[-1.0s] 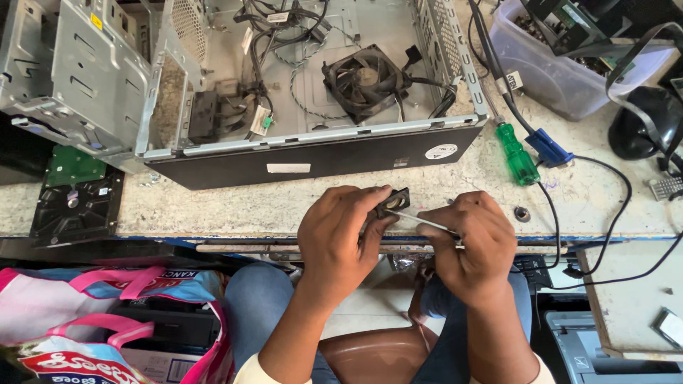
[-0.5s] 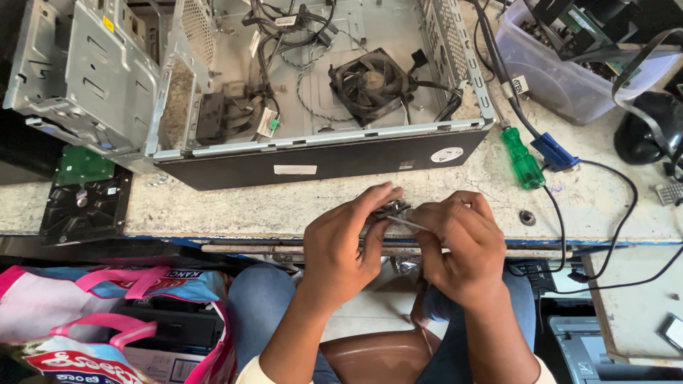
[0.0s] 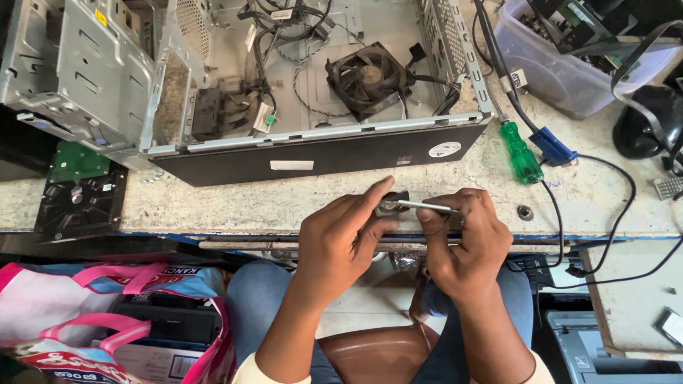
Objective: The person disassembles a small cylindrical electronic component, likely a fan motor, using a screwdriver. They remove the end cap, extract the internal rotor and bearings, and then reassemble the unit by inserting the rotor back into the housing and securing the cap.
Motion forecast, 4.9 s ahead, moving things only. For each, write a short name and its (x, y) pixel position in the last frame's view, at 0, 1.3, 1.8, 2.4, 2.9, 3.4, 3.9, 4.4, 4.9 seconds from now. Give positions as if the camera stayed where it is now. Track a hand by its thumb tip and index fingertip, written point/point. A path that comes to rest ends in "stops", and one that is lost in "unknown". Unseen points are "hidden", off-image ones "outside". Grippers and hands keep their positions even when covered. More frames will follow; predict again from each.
small black square speaker-like component: (392, 204) (379, 224) (381, 225) (369, 224) (374, 238) (375, 238) (374, 237) (363, 229) (373, 221)
perforated flat metal strip: (425, 206) (414, 229) (413, 226) (404, 226) (409, 236) (410, 238) (396, 237) (380, 236) (392, 217)
left hand: (385, 222)/(387, 174) (392, 238)/(389, 210) (388, 237)/(392, 214) (395, 235)/(375, 207) (394, 256)/(383, 222) (396, 256)/(384, 224) (391, 252)/(382, 222) (383, 256)/(374, 211) (386, 243)/(383, 197)
right hand: (426, 205)/(437, 205) (419, 232)/(426, 230) (415, 233)/(419, 226) (402, 227)/(412, 225) (414, 241)/(421, 238) (418, 247)/(428, 244) (406, 245)/(403, 238) (394, 241)/(389, 236) (405, 225)/(401, 222)

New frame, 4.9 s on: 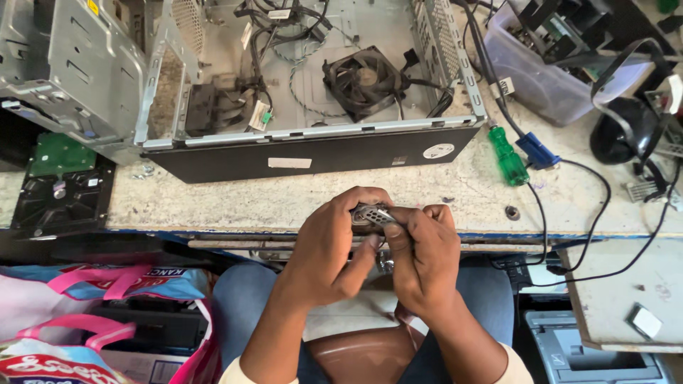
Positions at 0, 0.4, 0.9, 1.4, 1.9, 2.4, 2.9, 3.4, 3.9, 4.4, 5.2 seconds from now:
small black square speaker-like component: (361, 221) (385, 212) (386, 218) (386, 219) (385, 220) (379, 225) (375, 215) (369, 216) stops
perforated flat metal strip: (379, 217) (405, 208) (407, 216) (406, 214) (404, 215) (398, 223) (390, 220) (394, 226) (392, 220) (392, 220) (400, 225)
left hand: (373, 242)/(370, 196) (376, 229)/(388, 196) (374, 228)/(389, 199) (372, 230)/(390, 202) (369, 228)/(391, 203) (371, 228)/(388, 206) (395, 236)/(366, 211) (383, 230)/(361, 205) (388, 228)/(368, 210) (376, 234)/(372, 205) (384, 240)/(367, 204)
right hand: (391, 225)/(388, 222) (420, 212)/(415, 203) (431, 220)/(416, 206) (429, 220)/(415, 205) (430, 228)/(412, 206) (413, 222)/(409, 218) (404, 220)/(404, 219) (410, 224)/(407, 226) (405, 220)/(402, 226) (405, 217)/(402, 225) (413, 222)/(411, 221)

